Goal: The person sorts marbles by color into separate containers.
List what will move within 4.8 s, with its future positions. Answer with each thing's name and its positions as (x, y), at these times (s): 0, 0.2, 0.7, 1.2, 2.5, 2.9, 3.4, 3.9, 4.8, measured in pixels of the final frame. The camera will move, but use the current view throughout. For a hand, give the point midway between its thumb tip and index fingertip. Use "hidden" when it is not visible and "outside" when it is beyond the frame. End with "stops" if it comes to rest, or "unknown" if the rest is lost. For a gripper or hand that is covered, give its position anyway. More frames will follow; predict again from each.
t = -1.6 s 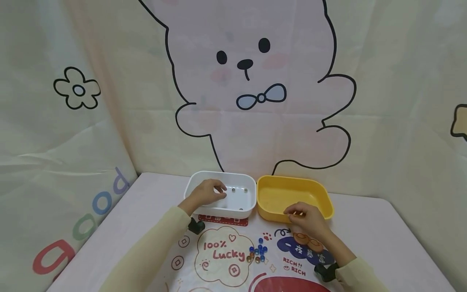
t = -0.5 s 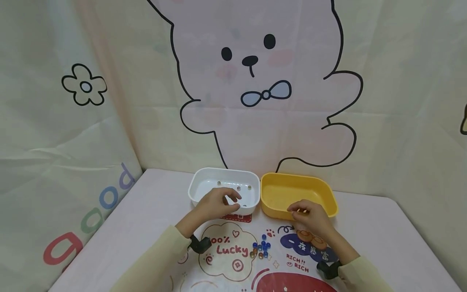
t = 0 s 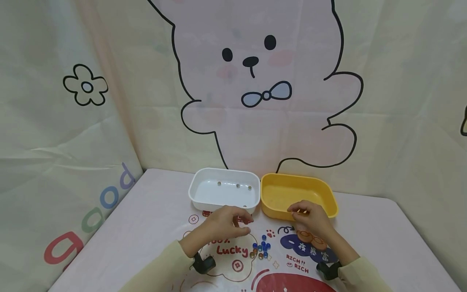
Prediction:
amber glass marble: (252, 255) (252, 255) hidden hidden (251, 245) (248, 231) (241, 213) (235, 198) (231, 189)
left hand: (255, 228) (256, 238) (259, 258) (258, 261) (254, 249) (251, 236) (244, 216) (238, 200) (234, 191)

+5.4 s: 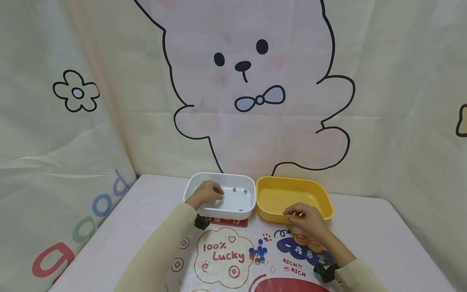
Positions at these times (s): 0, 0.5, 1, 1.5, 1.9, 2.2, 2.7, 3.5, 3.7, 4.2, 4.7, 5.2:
amber glass marble: (223, 195) hidden hidden hidden hidden (207, 187) stops
amber glass marble: (252, 256) (252, 256) (252, 256) (252, 256) (252, 256) (252, 256) (252, 256) hidden hidden hidden hidden (243, 237)
left hand: (225, 198) (222, 201) (223, 198) (221, 192) (219, 196) (224, 210) (241, 240) (254, 261) (254, 261) (255, 263) (253, 258) (246, 241)

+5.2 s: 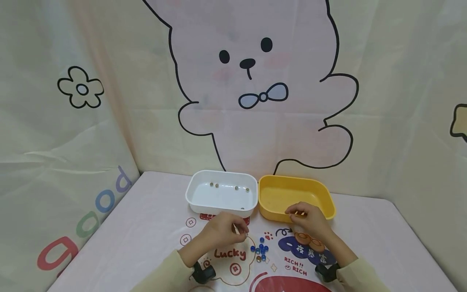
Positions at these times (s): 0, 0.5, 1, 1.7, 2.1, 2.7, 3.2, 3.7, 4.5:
amber glass marble: (247, 234) (241, 210) (235, 196) (227, 187) (225, 187) (222, 189) hidden hidden hidden
left hand: (250, 237) (244, 214) (237, 199) (229, 189) (228, 188) (224, 192) (224, 194) (224, 196) (231, 197)

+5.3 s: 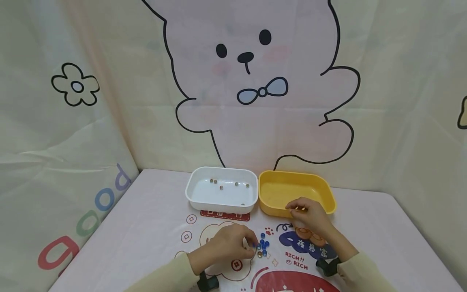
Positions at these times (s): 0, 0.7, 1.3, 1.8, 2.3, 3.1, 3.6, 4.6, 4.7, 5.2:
amber glass marble: (260, 255) hidden hidden hidden (259, 246) (250, 223) (240, 201) (229, 191) stops
left hand: (259, 253) (265, 258) (265, 259) (264, 256) (262, 247) (254, 226) (243, 204) (232, 193) (232, 193) (228, 194)

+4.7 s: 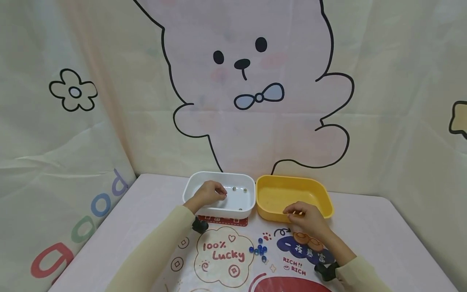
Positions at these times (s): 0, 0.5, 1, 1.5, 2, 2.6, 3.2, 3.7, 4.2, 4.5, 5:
left hand: (229, 197) (225, 198) (226, 192) (222, 189) (229, 205) (231, 210) stops
right hand: (290, 217) (290, 216) (290, 216) (290, 216) (290, 216) (284, 219) (269, 245) (265, 252) stops

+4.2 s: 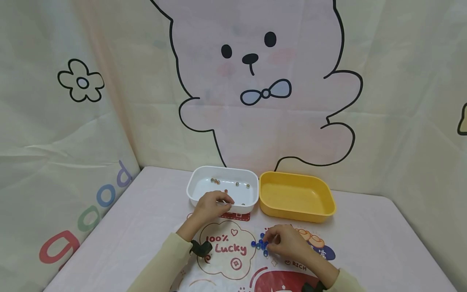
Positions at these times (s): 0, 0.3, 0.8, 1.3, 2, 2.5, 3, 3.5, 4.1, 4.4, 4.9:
blue glass marble: (266, 243) (265, 243) (265, 241) (273, 225) (287, 200) (288, 196) (287, 197) (286, 197) (285, 196) (285, 196) hidden
right hand: (269, 247) (268, 248) (269, 246) (276, 228) (290, 203) (291, 199) stops

